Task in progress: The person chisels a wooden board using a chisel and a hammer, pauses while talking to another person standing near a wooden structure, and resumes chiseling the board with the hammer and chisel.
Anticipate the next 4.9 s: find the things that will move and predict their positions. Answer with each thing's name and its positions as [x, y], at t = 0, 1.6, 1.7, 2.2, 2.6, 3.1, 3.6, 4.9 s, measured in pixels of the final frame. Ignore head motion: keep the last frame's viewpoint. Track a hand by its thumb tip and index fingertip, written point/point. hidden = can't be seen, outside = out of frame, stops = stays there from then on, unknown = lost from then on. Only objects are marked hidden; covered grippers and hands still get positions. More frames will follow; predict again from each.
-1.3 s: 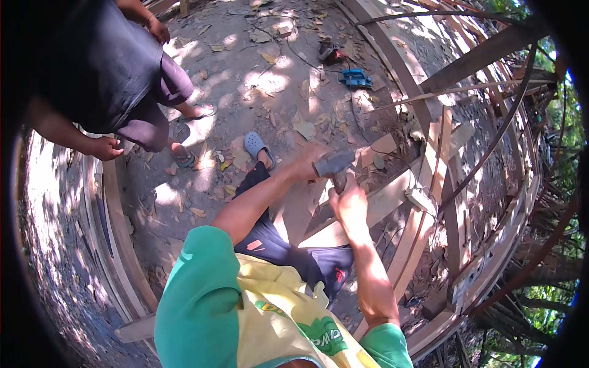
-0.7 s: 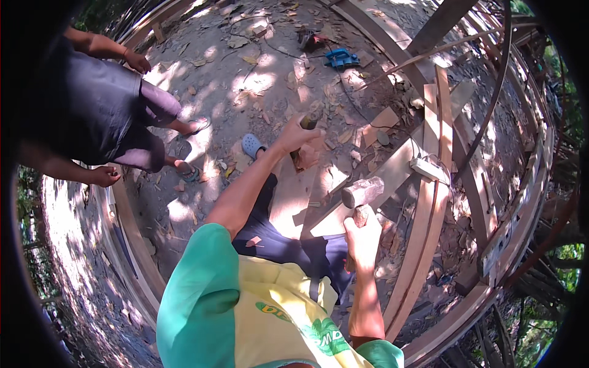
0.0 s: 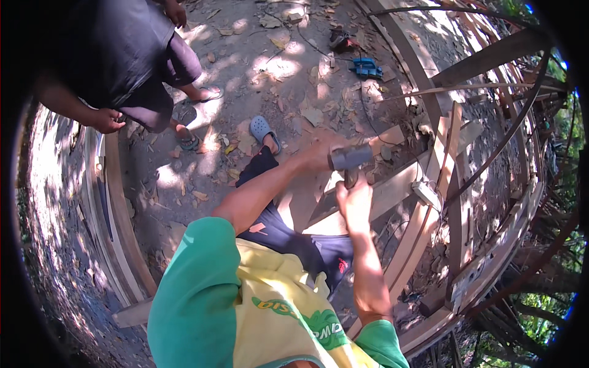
short sledge hammer with wooden handle: [351, 170] [446, 232] [487, 247] [528, 253] [364, 217] [344, 248] [345, 226] [344, 229]
wood chisel: hidden [335, 154] [335, 157] [335, 156] [346, 154] [313, 106] [297, 136] [341, 173]
left hand: [342, 165]/[344, 153] [346, 161]/[338, 155] [348, 166]/[341, 157] [345, 169]/[344, 160] [356, 161]/[350, 153] [336, 90]/[325, 90] [310, 152]/[313, 146] [345, 182]/[340, 172]
right hand: [353, 184]/[360, 179] [418, 223]/[424, 220] [474, 225]/[483, 225] unknown

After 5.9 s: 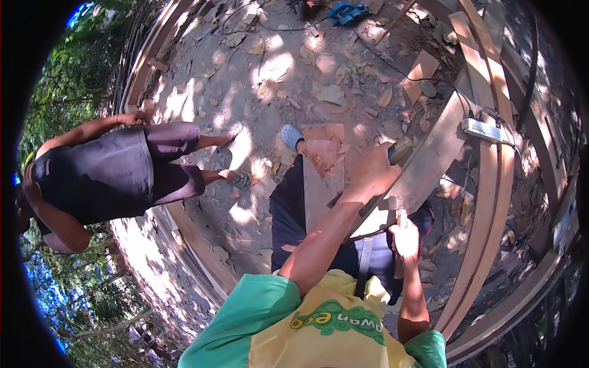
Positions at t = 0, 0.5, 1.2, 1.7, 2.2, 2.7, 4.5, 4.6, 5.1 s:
short sledge hammer with wooden handle: [401, 219] [402, 219] [402, 216] [404, 217] [402, 217] [445, 222] hidden outside outside
wood chisel: [375, 167] [421, 177] [305, 110] [312, 116] [311, 152] [346, 178] [340, 181] [341, 182] [351, 183]
left hand: [394, 163]/[388, 149] [430, 183]/[432, 162] [309, 76]/[314, 90] [314, 90]/[318, 99] [337, 152]/[326, 149] [367, 177]/[351, 172] [359, 192]/[345, 175] [364, 193]/[350, 177] [372, 191]/[359, 176]
right hand: [394, 224]/[396, 225] [393, 223]/[395, 225] [394, 221]/[396, 218] [395, 222]/[398, 220] [394, 221]/[396, 219] [428, 216]/[436, 206] unknown

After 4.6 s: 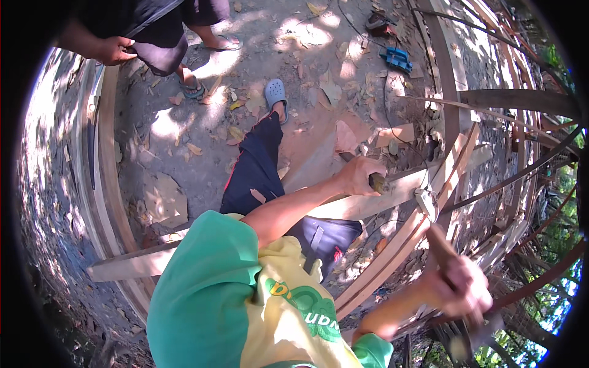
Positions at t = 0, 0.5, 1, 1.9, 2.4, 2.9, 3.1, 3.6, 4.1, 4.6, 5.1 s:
short sledge hammer with wooden handle: [457, 287] [476, 307] [442, 266] [384, 205] [358, 257] [337, 221] [344, 221] hidden hidden hidden hidden
wood chisel: [368, 177] [373, 183] [369, 180] [368, 178] [381, 185] [315, 125] [273, 141] [262, 162] [260, 155] [264, 151] [259, 149]
left hand: [380, 195]/[381, 179] [385, 198]/[384, 182] [379, 193]/[375, 178] [374, 194]/[373, 180] [380, 187]/[386, 179] [329, 137]/[321, 128] [283, 153]/[277, 146] [268, 173]/[260, 161] [268, 168]/[257, 160] [275, 160]/[263, 151] [267, 162]/[253, 159]
right hand: [459, 284]/[449, 279] [484, 291]/[482, 297] unknown

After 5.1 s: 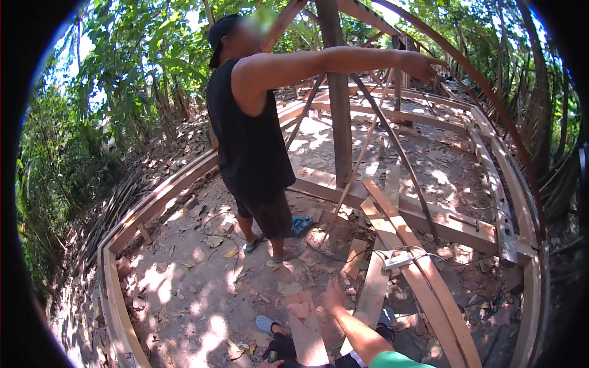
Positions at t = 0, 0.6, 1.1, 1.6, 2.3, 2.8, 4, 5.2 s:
wood chisel: [271, 357] [272, 358] [271, 360] [270, 356] [266, 357] [266, 361] [268, 362] [250, 337]
left hand: [282, 359]/[275, 364] [282, 361]/[276, 367] [281, 360]/outside [281, 358]/[276, 365] [319, 298]/[304, 311] [288, 348]/[281, 355] [276, 359]/[270, 361] [254, 325]/[254, 333]
right hand: [320, 292]/[319, 284] [295, 310]/[293, 306] [293, 307]/[298, 305] [298, 317]/[294, 307] [287, 322]/[290, 306] [289, 322]/[291, 303] [299, 318]/[293, 310] [307, 315]/[310, 310]

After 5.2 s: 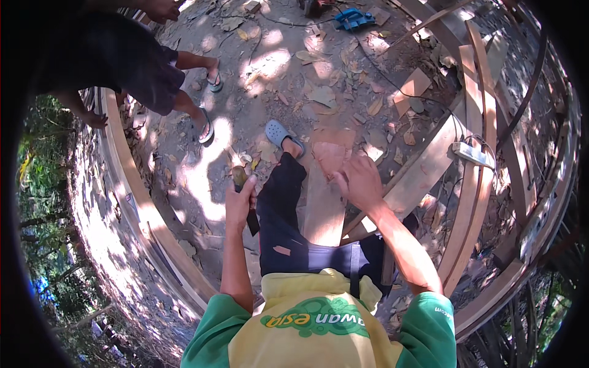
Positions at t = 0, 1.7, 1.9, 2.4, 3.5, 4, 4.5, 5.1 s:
short sledge hammer with wooden handle: [387, 262] [507, 170] [437, 162] [542, 203] [417, 243] outside [316, 251] outside
wood chisel: [245, 198] [365, 138] [351, 135] [370, 149] [338, 151] [324, 162] [333, 160] [333, 167]
left hand: [254, 177]/[252, 188] [383, 143]/[374, 134] [377, 139]/[367, 131] [395, 156]/[386, 145] [364, 162]/[349, 154] [343, 174]/[335, 164] [344, 178]/[353, 148] [348, 181]/[345, 165]
right hand: [336, 177]/[343, 168] [480, 158]/[481, 160] [413, 170]/[414, 166] [541, 188]/[533, 199] [398, 233]/[400, 231] [473, 287]/[486, 274] [352, 202]/[368, 186] [464, 275]/[476, 275]

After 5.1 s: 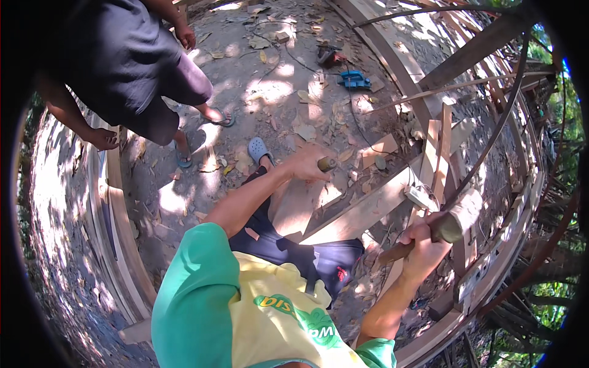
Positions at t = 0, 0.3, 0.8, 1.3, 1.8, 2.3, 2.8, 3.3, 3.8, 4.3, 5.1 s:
short sledge hammer with wooden handle: [433, 233] [515, 279] [358, 215] [489, 285] [338, 195] [357, 267] [357, 246] [335, 200] [358, 264] [339, 252] [348, 249]
wood chisel: [321, 166] [322, 174] [315, 158] [324, 175] [321, 179] [313, 104] [323, 169] [317, 176] [292, 188] [324, 139] [338, 126]
left hand: [330, 177]/[329, 167] [327, 186]/[328, 177] [327, 167]/[327, 160] [330, 187]/[325, 179] [328, 184]/[326, 176] [325, 96]/[320, 105] [337, 175]/[327, 170] [333, 178]/[332, 169] [298, 201]/[294, 196] [340, 131]/[332, 133] [348, 115]/[343, 112]
right hand: [418, 219]/[427, 218] [540, 281]/[529, 288] [350, 218]/[354, 215] [483, 262]/[486, 267] [334, 205]/[342, 202] [344, 265]/[346, 266] [347, 246]/[352, 248] [333, 206]/[342, 198] [347, 266]/[348, 265] [330, 252]/[333, 254] [338, 250]/[342, 250]

